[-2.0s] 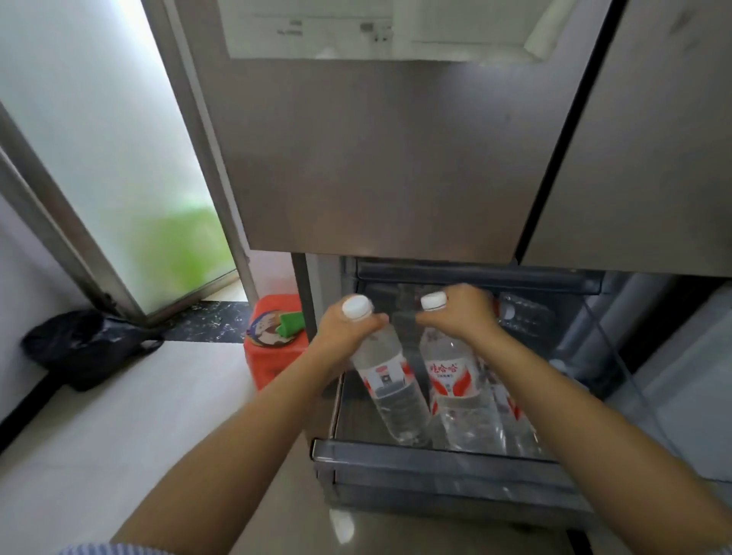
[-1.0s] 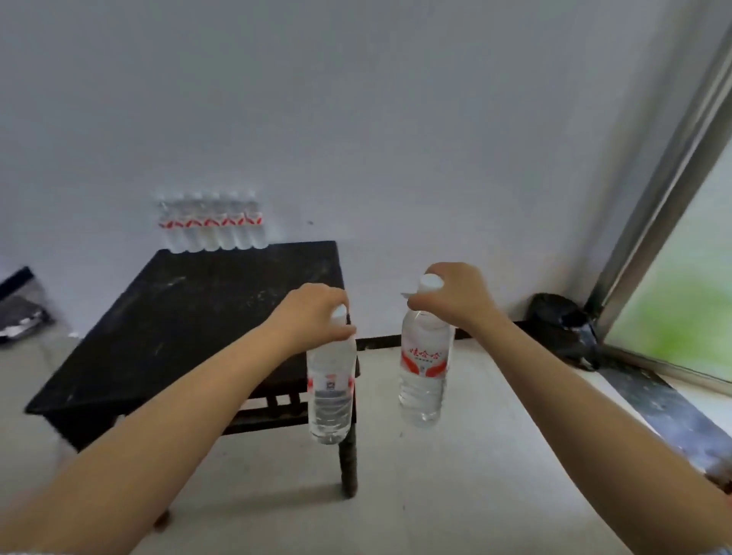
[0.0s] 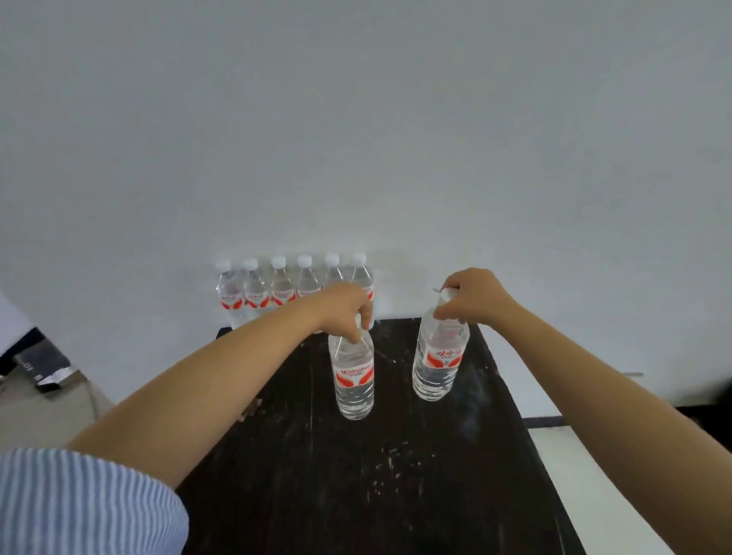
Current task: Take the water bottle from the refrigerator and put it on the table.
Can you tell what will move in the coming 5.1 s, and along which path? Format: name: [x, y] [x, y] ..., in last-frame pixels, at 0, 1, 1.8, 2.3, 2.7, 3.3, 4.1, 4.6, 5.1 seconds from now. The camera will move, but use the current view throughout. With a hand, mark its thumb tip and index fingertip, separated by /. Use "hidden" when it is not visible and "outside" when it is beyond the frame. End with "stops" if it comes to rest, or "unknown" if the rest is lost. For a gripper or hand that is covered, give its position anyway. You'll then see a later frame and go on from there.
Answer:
clear water bottle with red label: [352, 370] [385, 293] [388, 287] stops
clear water bottle with red label: [440, 352] [411, 291] [413, 282] stops
left hand: [356, 335]/[366, 327] [386, 268]/[395, 263] [471, 267]/[473, 260] unknown
right hand: [430, 312]/[439, 297] [404, 265]/[410, 253] [569, 256]/[570, 253] unknown

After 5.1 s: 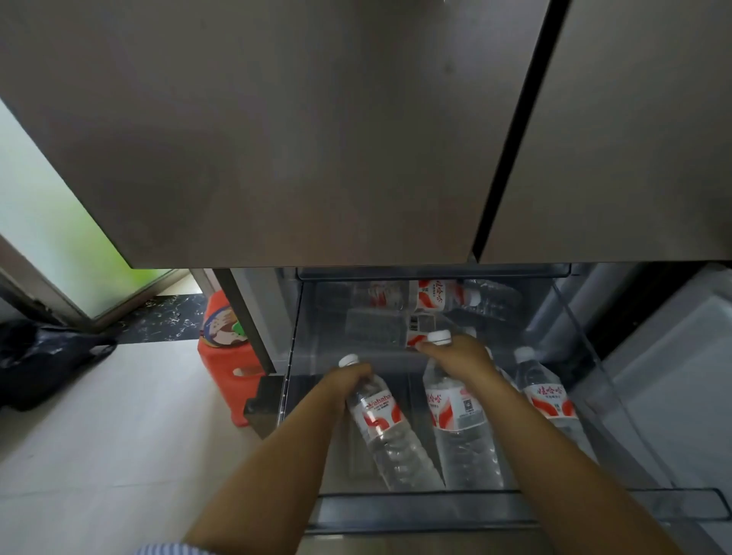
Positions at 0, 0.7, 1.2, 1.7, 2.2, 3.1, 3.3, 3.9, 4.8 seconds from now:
clear water bottle with red label: [385, 426] outside hidden hidden hidden hidden hidden hidden hidden
clear water bottle with red label: [460, 412] [269, 530] hidden hidden hidden hidden hidden hidden hidden
left hand: [374, 375]/[380, 383] [158, 433]/[75, 460] unknown
right hand: [417, 343]/[427, 358] [255, 384]/[268, 360] unknown

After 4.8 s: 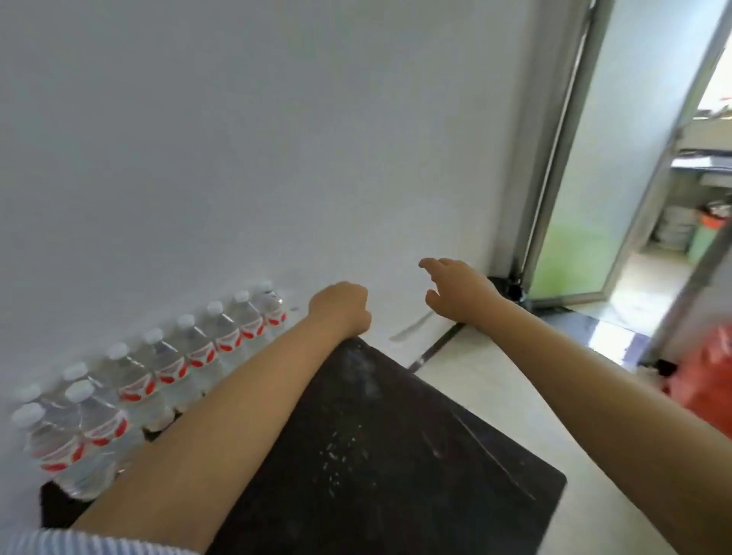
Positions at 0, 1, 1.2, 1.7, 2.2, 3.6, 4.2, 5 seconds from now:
left hand: [360, 305]/[357, 302] outside outside outside outside outside outside outside
right hand: [430, 285]/[418, 256] outside outside outside outside outside outside outside

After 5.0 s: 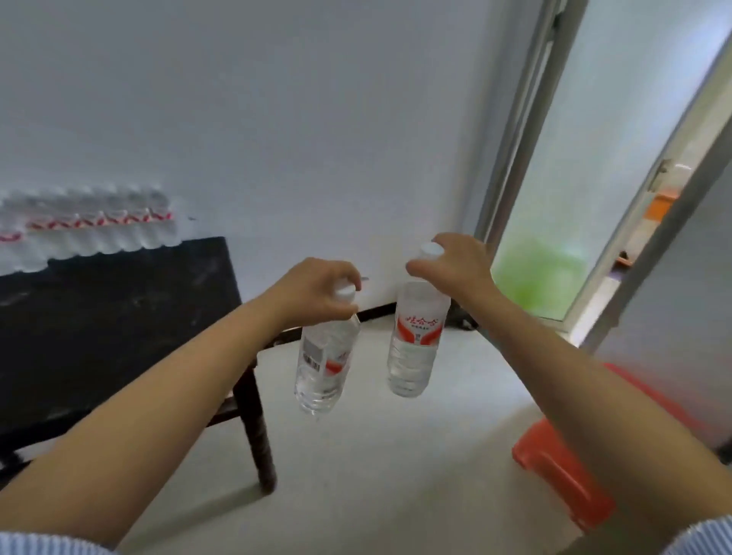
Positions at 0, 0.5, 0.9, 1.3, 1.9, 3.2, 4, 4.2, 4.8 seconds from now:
clear water bottle with red label: [326, 355] [61, 291] outside outside [14, 217] outside hidden hidden hidden
clear water bottle with red label: [417, 328] [130, 227] [56, 202] [5, 192] [25, 202] outside hidden hidden hidden
left hand: [358, 301]/[363, 283] [63, 258]/[70, 249] outside outside [21, 211]/[30, 208] [107, 189]/[123, 189] [591, 389]/[606, 383] [731, 436]/[730, 431] outside
right hand: [404, 262]/[431, 269] [130, 203]/[152, 199] [51, 190]/[66, 184] [30, 196]/[46, 193] [39, 205]/[52, 200] [126, 174]/[145, 176] outside outside outside

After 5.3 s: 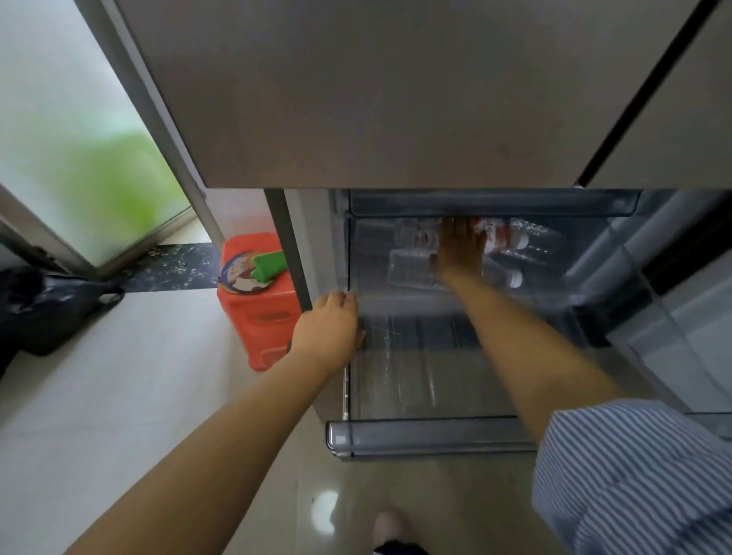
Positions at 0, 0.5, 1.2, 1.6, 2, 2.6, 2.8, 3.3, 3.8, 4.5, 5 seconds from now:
clear water bottle with red label: [460, 235] [452, 331] [449, 405] [449, 405] [453, 402] [459, 403] [440, 374] [402, 377] hidden hidden hidden
clear water bottle with red label: [440, 270] [421, 301] [444, 334] [465, 296] [499, 291] [503, 297] [504, 297] [476, 324] hidden hidden hidden
left hand: [361, 325]/[349, 284] [374, 307]/[363, 284] [433, 414]/[447, 392] [430, 370]/[437, 361] [462, 412]/[480, 362] [498, 407]/[501, 363] [482, 362]/[484, 343] [418, 317]/[398, 306] unknown
right hand: [440, 255]/[449, 208] [440, 373]/[431, 330] [514, 365]/[504, 343] [518, 284]/[529, 286] [563, 272]/[570, 279] [567, 271]/[577, 275] [561, 273]/[571, 277] [484, 257]/[492, 251] unknown

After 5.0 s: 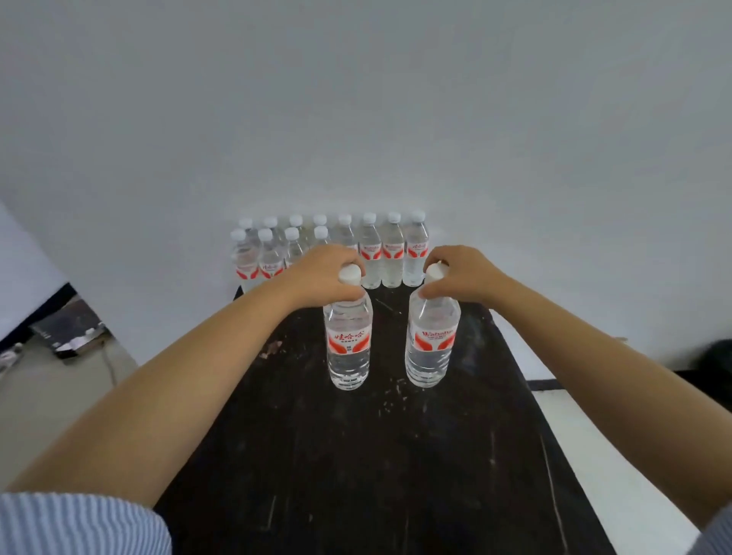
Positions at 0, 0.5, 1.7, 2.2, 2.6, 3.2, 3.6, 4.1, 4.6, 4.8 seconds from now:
clear water bottle with red label: [348, 334] [336, 255] [341, 260] [341, 260] hidden hidden hidden hidden hidden hidden
clear water bottle with red label: [431, 333] [378, 267] [367, 261] [367, 261] hidden hidden hidden hidden hidden hidden
left hand: [365, 289]/[365, 275] [341, 236]/[346, 227] [349, 220]/[354, 214] [547, 301]/[555, 294] unknown
right hand: [412, 291]/[420, 273] [371, 241]/[382, 229] [384, 219]/[387, 209] [724, 329]/[726, 315] unknown

